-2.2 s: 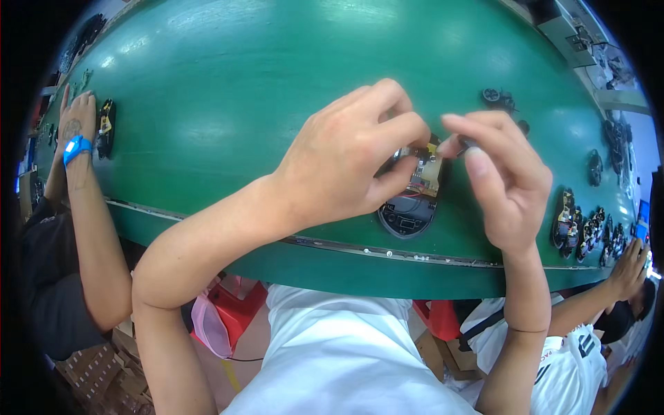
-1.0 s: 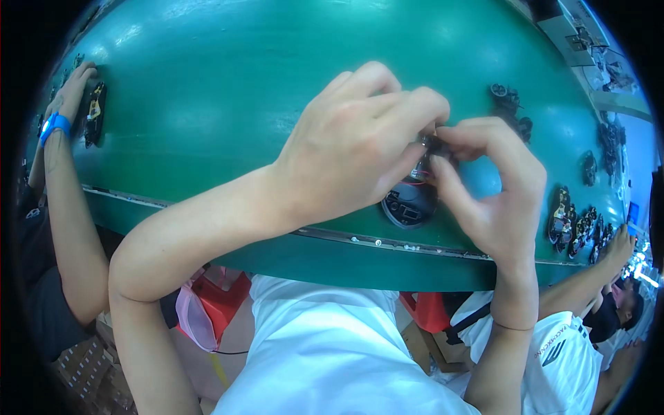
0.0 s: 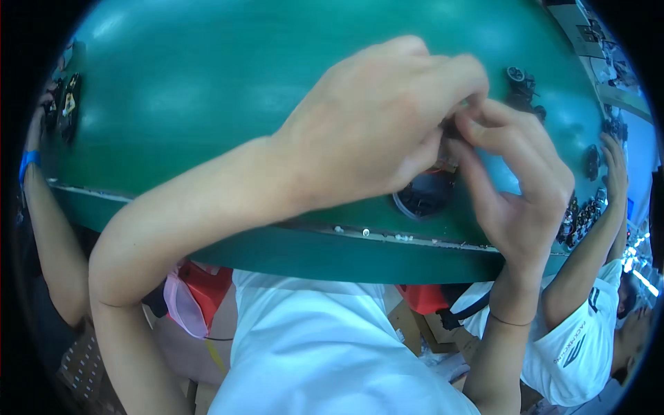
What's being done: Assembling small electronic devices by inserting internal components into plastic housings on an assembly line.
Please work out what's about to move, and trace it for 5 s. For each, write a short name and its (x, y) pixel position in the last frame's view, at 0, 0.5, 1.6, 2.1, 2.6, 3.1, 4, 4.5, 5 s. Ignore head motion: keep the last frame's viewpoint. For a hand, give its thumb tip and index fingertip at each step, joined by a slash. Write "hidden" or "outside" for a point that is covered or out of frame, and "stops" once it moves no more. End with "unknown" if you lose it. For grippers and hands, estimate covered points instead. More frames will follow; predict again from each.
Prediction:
black mouse base with circuit board: (428, 170) (459, 167) (493, 187) (559, 210) (566, 203) stops
black mouse base with circuit board: (70, 106) (70, 106) (70, 106) (70, 106) (70, 106) (108, 73) (403, 145) (406, 148) (414, 150)
black scroll wheel: (450, 127) (473, 122) hidden hidden hidden hidden hidden hidden hidden
pile of black scroll wheels: (523, 91) (523, 91) (523, 91) (523, 91) (549, 130) (520, 94) (473, 100) (503, 127) (503, 127)
left hand: (423, 117)/(474, 96) (470, 126)/(504, 106) (401, 72)/(430, 60) outside (188, 56)/(165, 16) (185, 60)/(163, 26) (387, 120)/(403, 84) (395, 122)/(410, 88) (417, 129)/(431, 105)
right hand: (461, 147)/(471, 129) (475, 140)/(484, 118) (464, 191)/(473, 157) (554, 186)/(559, 168) (519, 117)/(550, 85) (492, 78)/(486, 62) (446, 100)/(448, 75) (452, 105)/(456, 87) (461, 125)/(465, 100)

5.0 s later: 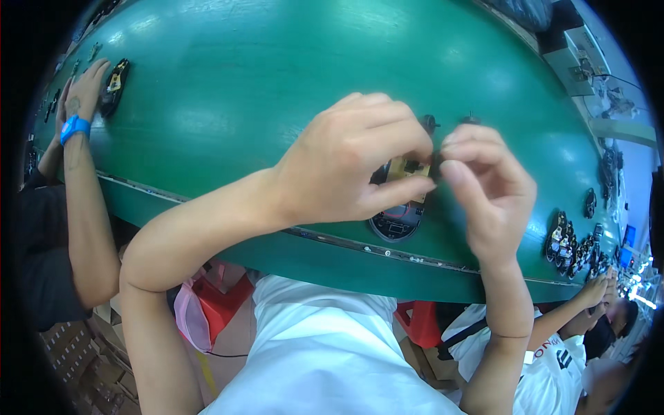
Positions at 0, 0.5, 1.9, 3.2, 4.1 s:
black mouse base with circuit board: (402, 193) (401, 199) (420, 202) (421, 209) (442, 216)
black scroll wheel: (440, 163) (433, 165) (449, 171) (437, 180) (454, 193)
left hand: (408, 176)/(417, 157) (406, 166)/(414, 161) (403, 196)/(430, 159) (408, 203)/(424, 168) (426, 212)/(448, 175)
right hand: (442, 172)/(444, 151) (432, 176)/(437, 146) (453, 186)/(459, 161) (441, 199)/(448, 174) (452, 205)/(464, 187)

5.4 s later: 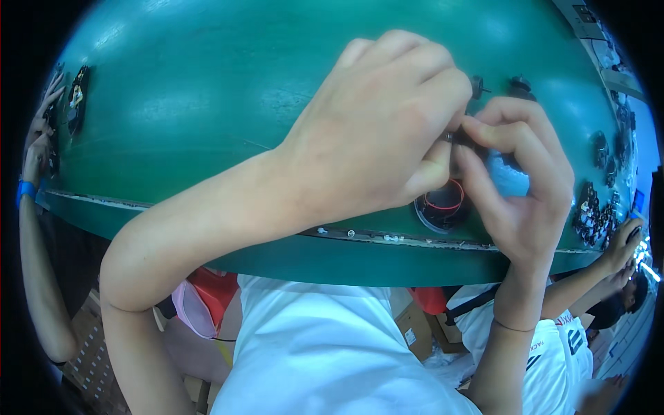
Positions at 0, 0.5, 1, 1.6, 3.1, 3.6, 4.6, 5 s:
black mouse base with circuit board: (444, 178) (455, 185) (462, 180) (452, 177) (582, 203) (579, 198) stops
black mouse base with circuit board: (78, 100) (78, 100) (78, 100) (78, 100) (78, 100) (78, 100) (160, 78) (249, 78)
black mouse base with circuit board: hidden hidden (68, 103) (68, 103) (68, 103) (68, 103) (134, 70) (168, 67)
pile of black scroll wheels: (517, 124) (517, 124) (517, 124) (517, 124) (517, 124) (521, 119) (441, 59) (450, 61)
left hand: (424, 137)/(436, 119) (430, 141)/(444, 127) (420, 146)/(442, 132) (424, 141)/(444, 123) (404, 112)/(418, 105) (260, 19)/outside (304, 33)/outside (236, 90)/(250, 12)
right hand: (470, 149)/(478, 128) (471, 155)/(480, 143) (469, 163)/(475, 138) (469, 159)/(478, 133) (574, 194)/(586, 172) (476, 139)/(545, 93) (421, 49)/(417, 34) (423, 56)/(419, 37)

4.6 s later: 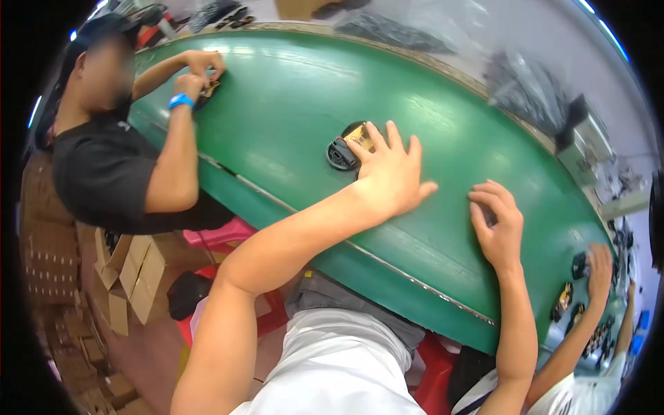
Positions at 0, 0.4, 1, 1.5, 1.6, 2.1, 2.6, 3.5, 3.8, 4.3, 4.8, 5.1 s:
black mouse base with circuit board: (372, 165) (416, 196) (447, 216) (446, 232) (448, 231) (456, 232) (458, 238) (462, 241) (466, 239) (490, 258) stops
black mouse base with circuit board: (351, 145) (394, 170) hidden hidden hidden hidden hidden hidden hidden (445, 220) (431, 219) (433, 236)
black scroll wheel: hidden hidden hidden hidden hidden (474, 206) (469, 212) (469, 215) (474, 213) (474, 221) stops
pile of black scroll wheels: (486, 214) (489, 215) (493, 221) (497, 227) stops
left hand: (426, 181)/(405, 133) (396, 196)/(414, 160) (446, 233)/(453, 189) (437, 218)/(453, 196) (438, 214)/(456, 194) (452, 221)/(459, 202) (456, 210)/(458, 199) (461, 217)/(461, 207) (465, 217)/(464, 206) (463, 217)/(476, 198) (438, 207)/(447, 192) (435, 217)/(446, 204)
right hand: (477, 207)/(477, 198) (478, 211)/(478, 200) (482, 221)/(485, 203) (478, 220)/(486, 204) (478, 218)/(484, 201) (474, 218)/(480, 196) (474, 221)/(475, 205) (473, 220)/(471, 209) (475, 222)/(479, 213) (514, 227)/(515, 207) (501, 232)/(503, 218) (490, 229)/(495, 213)

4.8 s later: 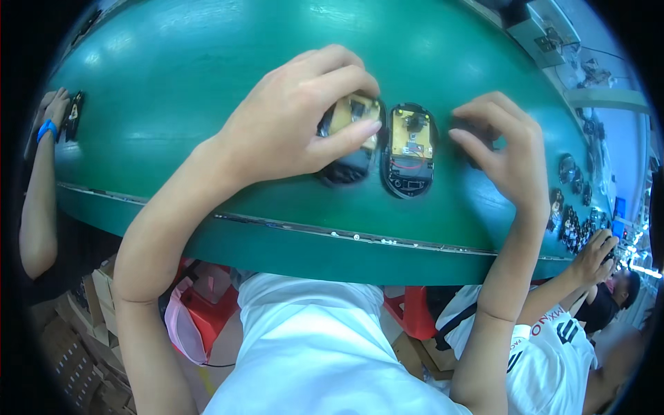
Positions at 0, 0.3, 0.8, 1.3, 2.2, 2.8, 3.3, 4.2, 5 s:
black mouse base with circuit board: (351, 137) (362, 160) (368, 166) (373, 169) (377, 171) (382, 175) (394, 182) (394, 191) (400, 204)
black scroll wheel: hidden (459, 126) (438, 122) (412, 141) (389, 140) (412, 148) (402, 151) (396, 163) (404, 170)
left hand: (357, 117)/(366, 91) (356, 133)/(369, 109) (348, 150)/(378, 123) (356, 145)/(362, 122) (364, 152)/(357, 128) (363, 161)/(362, 139) (376, 155)/(378, 139) (367, 165)/(381, 149) (371, 180)/(391, 165)
right hand: (462, 133)/(461, 114) (448, 134)/(451, 111) (444, 133)/(435, 108) (406, 149)/(407, 119) (388, 152)/(391, 127) (408, 168)/(409, 133) (407, 162)/(406, 134) (404, 169)/(414, 154) (413, 194)/(421, 175)

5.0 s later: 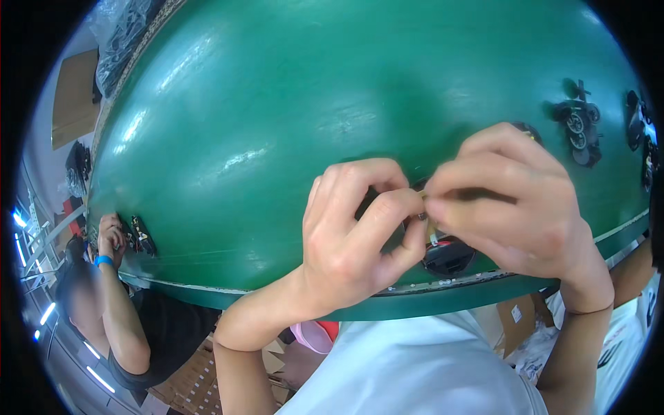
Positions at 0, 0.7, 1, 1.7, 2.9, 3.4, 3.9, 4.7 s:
black mouse base with circuit board: (441, 228) (440, 233) (445, 228) (437, 215) (483, 169) (530, 171) (527, 159) (522, 172)
black scroll wheel: (425, 204) (434, 209) (440, 205) (440, 181) hidden hidden hidden hidden
left hand: (401, 210)/(411, 200) (401, 205)/(409, 192) (409, 209)/(414, 196) (394, 203)/(397, 170) (366, 178)/(367, 155) (398, 168)/(396, 145) (421, 171)/(418, 143) (395, 194)/(399, 173)
right hand: (449, 220)/(448, 204) (453, 224)/(447, 197) (457, 221)/(454, 194) (450, 190)/(449, 171) (468, 214)/(465, 127) (499, 229)/(516, 110) (506, 202)/(522, 104) (495, 220)/(511, 157)

